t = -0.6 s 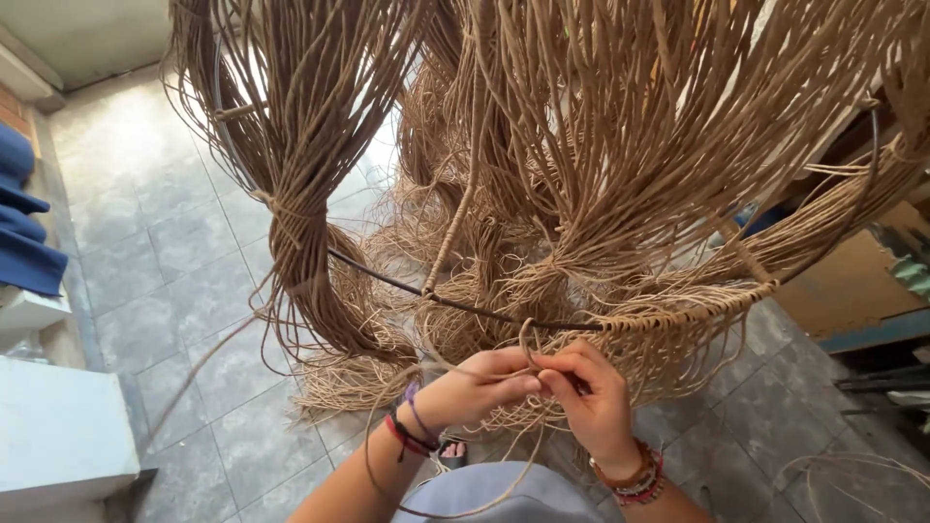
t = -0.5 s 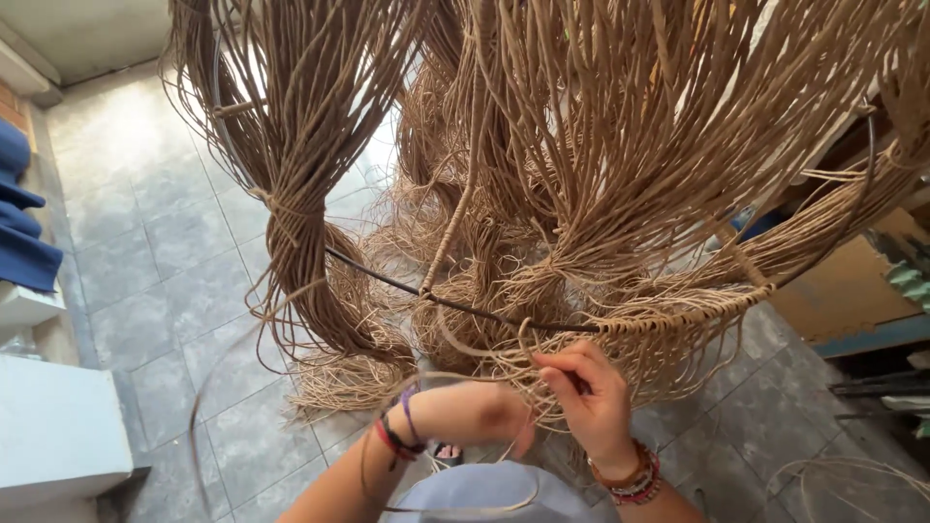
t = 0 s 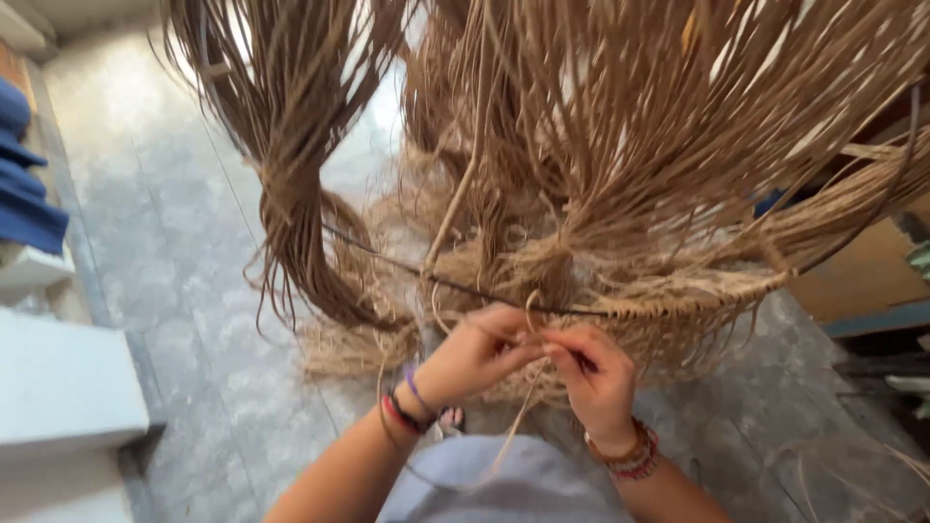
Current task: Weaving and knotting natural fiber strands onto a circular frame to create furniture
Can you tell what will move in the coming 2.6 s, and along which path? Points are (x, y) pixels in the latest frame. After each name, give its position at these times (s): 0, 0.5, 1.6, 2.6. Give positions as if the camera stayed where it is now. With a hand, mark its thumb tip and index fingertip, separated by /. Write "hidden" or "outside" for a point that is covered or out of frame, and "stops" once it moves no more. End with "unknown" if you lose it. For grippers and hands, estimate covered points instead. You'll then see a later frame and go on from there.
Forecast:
single tan fiber strand: (535, 338) (528, 345) (537, 360) (525, 351)
left hand: (548, 352)/(541, 344) (470, 354)/(470, 315) (526, 362)/(532, 333) (465, 206)/(462, 254)
right hand: (553, 346)/(544, 339) (547, 351)/(541, 337) (553, 370)/(550, 358) (531, 364)/(534, 402)

